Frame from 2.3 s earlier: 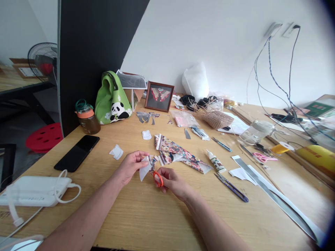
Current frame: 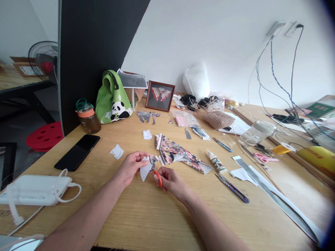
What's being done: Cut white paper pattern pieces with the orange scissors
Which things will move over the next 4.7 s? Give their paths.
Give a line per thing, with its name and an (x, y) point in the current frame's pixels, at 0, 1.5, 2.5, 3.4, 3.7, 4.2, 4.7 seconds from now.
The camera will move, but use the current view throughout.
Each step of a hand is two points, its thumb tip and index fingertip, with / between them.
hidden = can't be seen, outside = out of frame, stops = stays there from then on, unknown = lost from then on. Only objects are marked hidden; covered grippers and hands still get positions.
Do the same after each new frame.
orange-handled scissors: (157, 174) (156, 174) (161, 167) (172, 162) (169, 164) (175, 159) (167, 163)
white paper pattern piece with floral fabric scrap: (147, 167) (147, 168) (153, 171) (155, 158) (154, 157) (156, 156) (155, 153)
left hand: (152, 162)/(149, 156) (152, 163)/(150, 156) (155, 179)/(159, 162) (159, 160)/(156, 150) (160, 156)/(155, 148) (161, 160)/(157, 147) (156, 153)/(155, 143)
right hand: (153, 176)/(160, 180) (152, 175)/(160, 181) (157, 169)/(160, 170) (168, 161)/(168, 163) (170, 161)/(168, 166) (175, 155)/(172, 160) (166, 160)/(165, 167)

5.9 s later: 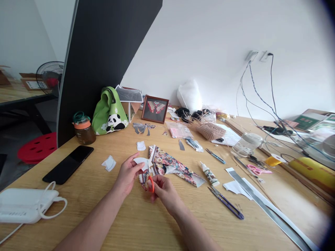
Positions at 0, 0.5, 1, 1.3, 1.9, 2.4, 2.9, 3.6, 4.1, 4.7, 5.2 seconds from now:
left hand: (146, 164)/(141, 153) (149, 167)/(147, 162) stops

